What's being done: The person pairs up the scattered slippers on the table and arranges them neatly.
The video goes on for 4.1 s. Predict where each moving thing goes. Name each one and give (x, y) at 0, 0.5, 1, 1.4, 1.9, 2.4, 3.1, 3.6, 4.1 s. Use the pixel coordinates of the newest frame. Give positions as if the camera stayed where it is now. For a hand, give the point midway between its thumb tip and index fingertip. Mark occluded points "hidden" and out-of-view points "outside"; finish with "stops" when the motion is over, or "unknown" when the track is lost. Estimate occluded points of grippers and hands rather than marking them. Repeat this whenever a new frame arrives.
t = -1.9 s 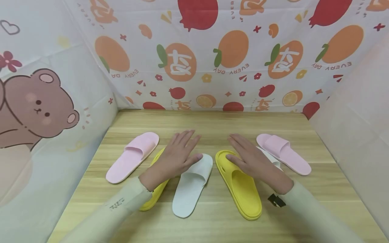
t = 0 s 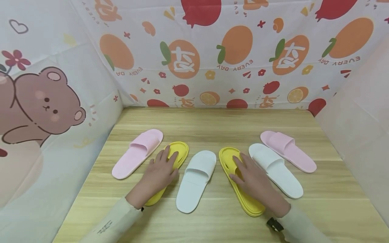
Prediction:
yellow slipper: (165, 173) (166, 174) (166, 173) (170, 169) (173, 165) (176, 162) (179, 157) (181, 155) (183, 152)
yellow slipper: (242, 181) (242, 181) (242, 180) (241, 177) (241, 172) (240, 169) (239, 165) (238, 163) hidden
left hand: (166, 161) (164, 161) (165, 160) (167, 157) (171, 153) (174, 150) (178, 145) (180, 143) (182, 140)
right hand: (222, 166) (223, 167) (223, 166) (223, 162) (223, 158) (222, 155) (221, 151) (220, 148) unknown

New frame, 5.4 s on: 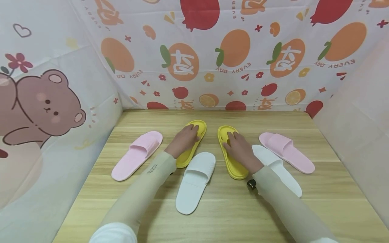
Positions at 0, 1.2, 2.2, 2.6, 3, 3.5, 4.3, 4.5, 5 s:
yellow slipper: (190, 144) (195, 138) (200, 133) (202, 132) (203, 131) stops
yellow slipper: (233, 152) (230, 144) (227, 137) (225, 134) (224, 132) stops
left hand: (189, 134) (194, 128) (199, 124) (200, 122) (201, 120) (203, 118) (203, 117) (201, 116) (199, 115)
right hand: (216, 138) (213, 131) (211, 124) (210, 122) (209, 121) (209, 118) stops

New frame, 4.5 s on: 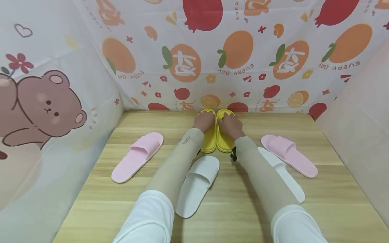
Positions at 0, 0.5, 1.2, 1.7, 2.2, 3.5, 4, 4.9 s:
white slipper: (198, 186) (198, 186) (198, 186) (198, 186) (197, 186) (195, 188) (190, 190) (184, 187)
white slipper: (281, 173) (281, 173) (281, 173) (281, 173) (278, 174) (273, 183) (264, 192) (234, 198)
left hand: (203, 118) (201, 117) (205, 131) (204, 144) (203, 160) (194, 177) (188, 176) (180, 172)
right hand: (211, 117) (212, 118) (219, 130) (234, 146) (248, 157) (254, 169) (244, 175) (218, 179)

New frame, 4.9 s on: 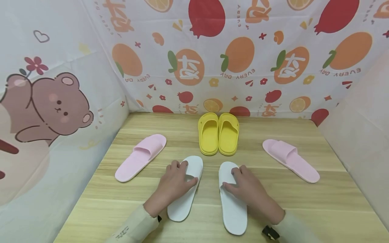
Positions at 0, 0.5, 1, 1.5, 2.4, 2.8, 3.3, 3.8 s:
white slipper: (185, 188) (179, 189) (173, 187) (170, 183) (167, 173) (167, 169) (167, 163) (167, 158)
white slipper: (233, 196) (217, 196) (205, 194) (196, 188) (189, 174) (188, 169) (187, 162) (187, 158)
left hand: (181, 172) (174, 172) (167, 170) (163, 166) (158, 159) (157, 156) (157, 149) (157, 145)
right hand: (218, 180) (203, 179) (191, 178) (182, 172) (176, 157) (174, 152) (173, 147) (173, 143)

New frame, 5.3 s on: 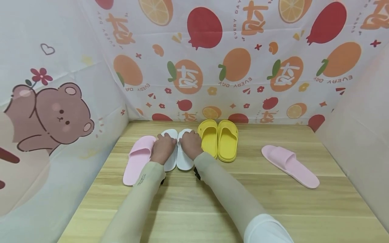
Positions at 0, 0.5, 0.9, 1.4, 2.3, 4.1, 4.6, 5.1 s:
white slipper: (169, 150) (169, 145) (170, 142) (170, 139) stops
white slipper: (186, 149) (186, 144) (187, 141) (187, 139) stops
left hand: (160, 139) (161, 135) (161, 132) (161, 129) (161, 127) (139, 142) (135, 150) (134, 148)
right hand: (173, 140) (173, 134) (173, 132) (175, 129) (174, 127) unknown

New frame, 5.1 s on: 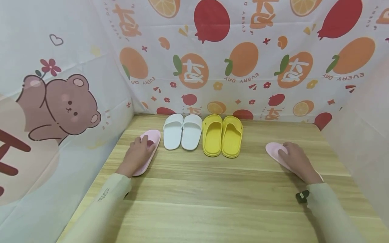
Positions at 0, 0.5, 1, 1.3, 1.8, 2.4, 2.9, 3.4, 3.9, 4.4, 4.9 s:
pink slipper: (144, 153) (145, 153) (147, 159) (149, 163) (153, 176) (159, 184) (169, 186) (179, 188) (194, 191) (209, 193) (223, 194)
pink slipper: (294, 163) (292, 167) (291, 172) (292, 174) (290, 180) (287, 183) (285, 184) (282, 186) (279, 189) (275, 192) (272, 194)
left hand: (139, 141) (141, 142) (144, 146) (145, 149) (148, 162) (155, 171) (166, 173) (177, 175) (192, 178) (204, 182) (216, 184)
right hand: (273, 147) (272, 151) (272, 155) (272, 157) (270, 164) (269, 165) (268, 167) (266, 169) (262, 173) (259, 176) (257, 177)

